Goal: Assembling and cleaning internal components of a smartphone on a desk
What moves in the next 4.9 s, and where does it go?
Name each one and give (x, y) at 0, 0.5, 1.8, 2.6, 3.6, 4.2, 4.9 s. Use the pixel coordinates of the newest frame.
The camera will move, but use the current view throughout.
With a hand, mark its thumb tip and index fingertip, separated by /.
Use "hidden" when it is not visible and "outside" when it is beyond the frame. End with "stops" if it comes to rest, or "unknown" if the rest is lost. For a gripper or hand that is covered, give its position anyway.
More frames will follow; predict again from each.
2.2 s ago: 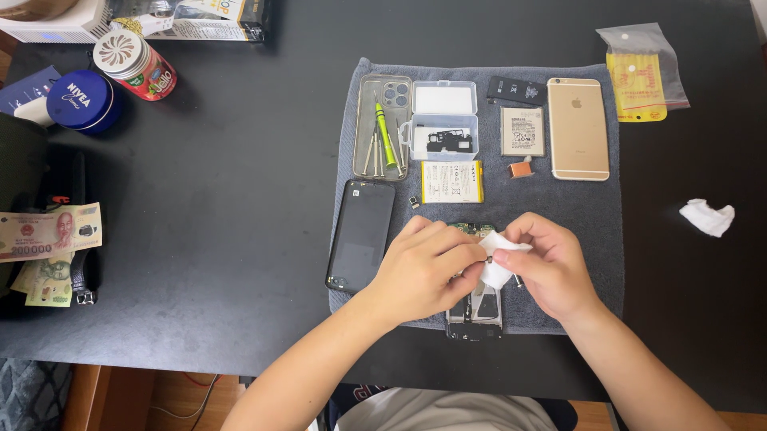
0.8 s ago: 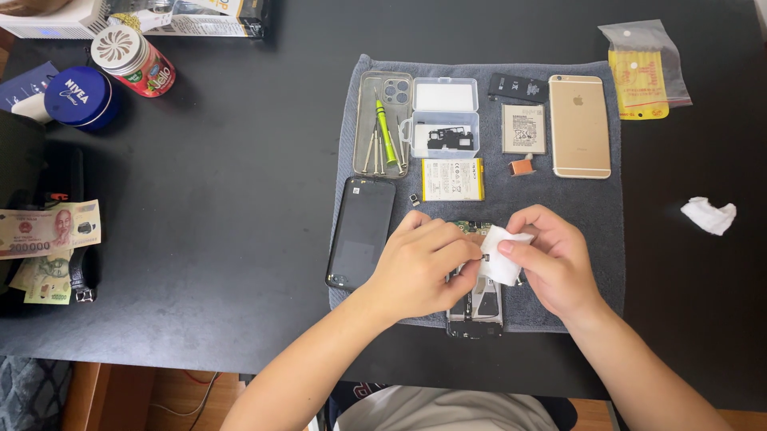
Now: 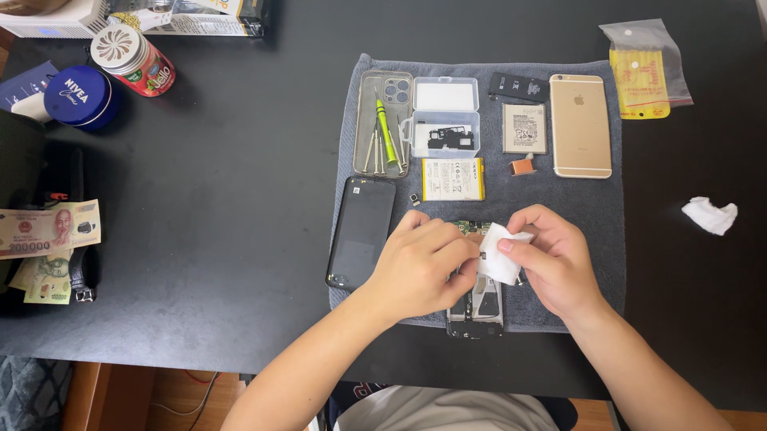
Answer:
white cleaning wipe: (502, 253) (501, 252) (493, 248) (493, 247) (551, 217) (556, 213) (556, 213)
left hand: (471, 254)/(473, 259) (469, 250)/(470, 255) (471, 248)/(473, 252) (466, 251)/(471, 257) (454, 234)/(457, 235) (458, 237)/(462, 233) (471, 240)/(482, 232)
right hand: (503, 244)/(512, 233) (504, 244)/(512, 233) (499, 246)/(491, 214) (498, 244)/(488, 214) (557, 219)/(548, 209) (490, 240)/(484, 239) (482, 243)/(477, 245)

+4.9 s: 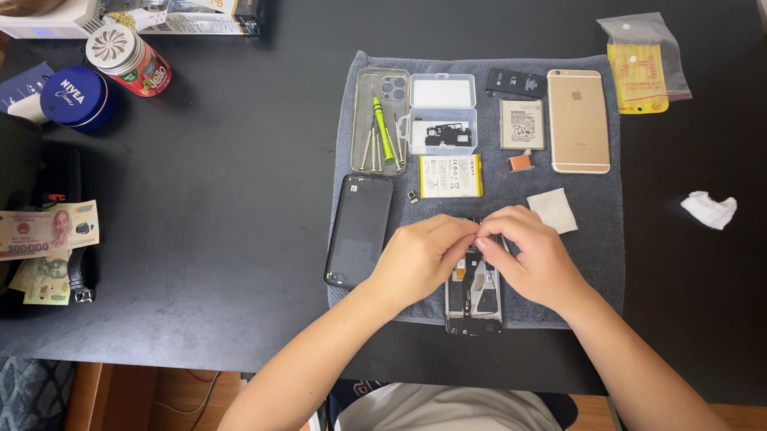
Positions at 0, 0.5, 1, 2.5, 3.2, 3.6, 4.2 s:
tiny black camera module: hidden (472, 236) (484, 224) (475, 224) stops
left hand: (470, 236)/(481, 228) (467, 241)/(467, 212) (451, 223)/(449, 203) (432, 233)/(443, 227) stops
right hand: (481, 239)/(476, 241) (479, 241)/(477, 232) (488, 229)/(489, 222) (492, 229)/(477, 232) (486, 231)/(475, 234) (488, 231)/(478, 235) (495, 229)/(480, 236)

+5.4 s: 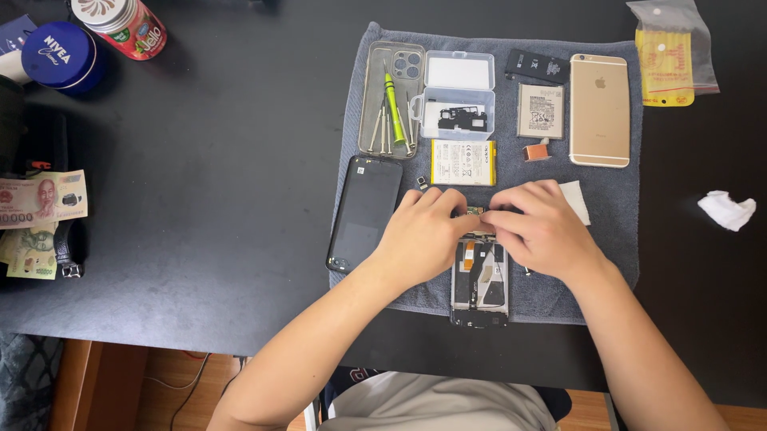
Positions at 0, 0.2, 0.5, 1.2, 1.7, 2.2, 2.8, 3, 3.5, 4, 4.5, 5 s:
white cleaning wipe: (574, 201) (574, 201) (574, 201) (574, 201) (574, 201) (574, 201) (574, 201) (574, 201) (574, 201) (574, 201) (562, 214) (510, 232)
small square camera module with silver rim: (422, 182) (422, 182) (422, 182) (422, 182) (422, 182) (422, 182) (422, 182) (422, 182) (422, 182) (420, 180) (456, 203) (491, 227)
left hand: (453, 228)/(472, 228) (451, 229)/(467, 232) (448, 225)/(460, 228) (446, 225)/(459, 227) (445, 227)/(460, 229) (445, 226)/(458, 228) (444, 225)/(459, 227) (445, 226)/(459, 226) (405, 178)/(413, 164) (418, 181)/(408, 186) (452, 210)/(449, 210) (484, 228)/(488, 229)
right hand: (501, 218)/(486, 223) (500, 219)/(485, 223) (500, 219)/(485, 225) (504, 216)/(486, 224) (503, 217)/(486, 224) (503, 217)/(485, 223) (505, 213)/(486, 215) (504, 216)/(483, 214) (544, 191)/(530, 178) (561, 183)/(565, 153) (557, 205)/(568, 206) (503, 225)/(515, 213)

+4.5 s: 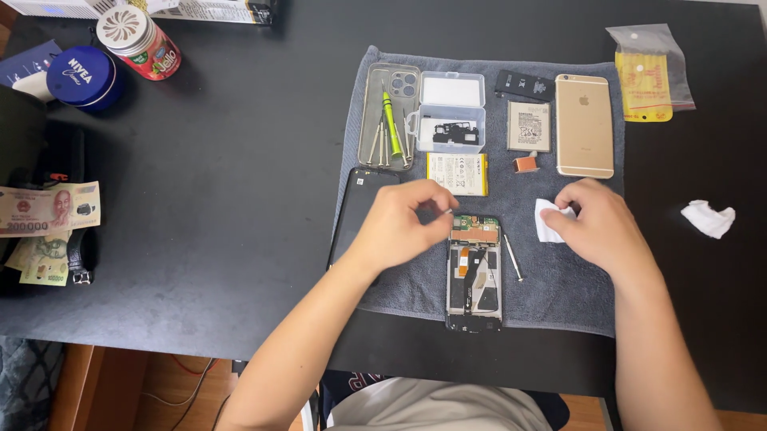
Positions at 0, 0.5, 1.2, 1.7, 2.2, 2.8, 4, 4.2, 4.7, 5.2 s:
white cleaning wipe: (550, 220) (500, 236) stops
small square camera module with silver rim: (451, 211) (483, 233) hidden hidden hidden hidden hidden hidden hidden hidden
left hand: (447, 218)/(444, 217) (477, 234)/(480, 235) (480, 237)/(482, 238) stops
right hand: (548, 214)/(559, 215) (496, 233)/(507, 221) (492, 238)/(507, 220) (493, 240)/(510, 228) (492, 239)/(507, 232) (494, 240)/(513, 234) (493, 242)/(508, 235) stops

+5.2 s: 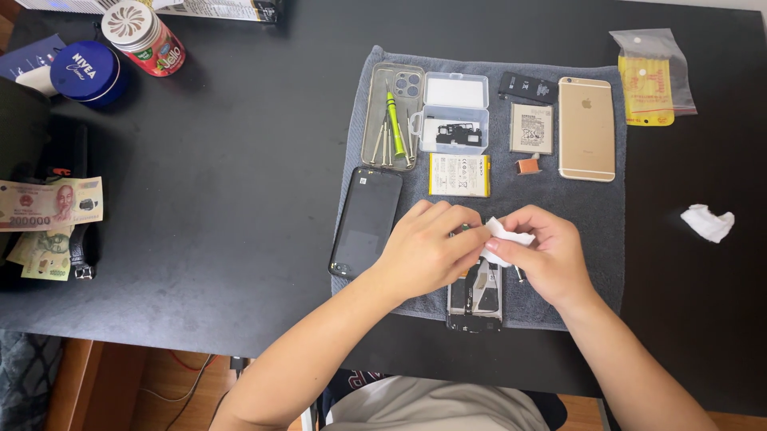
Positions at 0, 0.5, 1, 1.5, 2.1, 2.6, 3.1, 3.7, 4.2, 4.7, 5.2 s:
white cleaning wipe: (505, 239) (519, 235) (515, 238) (508, 239) (514, 256) (517, 246) (486, 248) (495, 244) (525, 234) (495, 250) (551, 216)
small square camera module with silver rim: hidden hidden hidden hidden (479, 237) (476, 241) (467, 239) (471, 237) (474, 235) (471, 227) (468, 218)
left hand: (481, 241)/(483, 239) (483, 241)/(486, 237) (484, 241)/(485, 237) (482, 241)/(483, 237) (480, 245)/(480, 234) (479, 248)/(478, 239) (476, 246)/(478, 236) (474, 244)/(478, 235) (475, 241)/(477, 233) (476, 245)/(480, 235) (463, 223)/(466, 215)
right hand: (489, 245)/(504, 235) (486, 244)/(500, 234) (491, 243)/(505, 237) (493, 242)/(508, 238) (502, 245)/(506, 259) (514, 235)/(515, 241) (500, 241)/(489, 244) (499, 238)/(487, 235) (521, 230)/(507, 228) (498, 242)/(491, 237) (545, 220)/(549, 185)

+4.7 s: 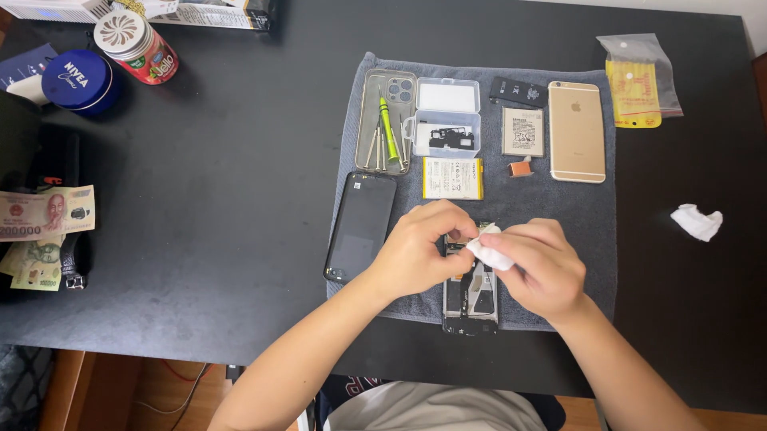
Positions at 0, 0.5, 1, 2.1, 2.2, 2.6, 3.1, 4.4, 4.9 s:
white cleaning wipe: (489, 249) (545, 216) stops
small square camera module with silver rim: (466, 229) (463, 220) (467, 228) (483, 231) (483, 233) (484, 233) (484, 236) (453, 226) (453, 225)
left hand: (472, 247)/(475, 237) (459, 225)/(461, 217) (463, 229)/(463, 221) (473, 239)/(473, 236) (473, 238)/(473, 238) (476, 241)/(477, 237) (478, 240)/(481, 232) (452, 236)/(450, 222) (450, 236)/(451, 222)
right hand: (493, 243)/(486, 239) (539, 221)/(542, 186) (515, 221)/(509, 223) (487, 238)/(476, 230) (489, 236)/(479, 231) (491, 232)/(478, 230) (487, 235)/(472, 234) (503, 230)/(491, 225) (501, 231)/(487, 226)

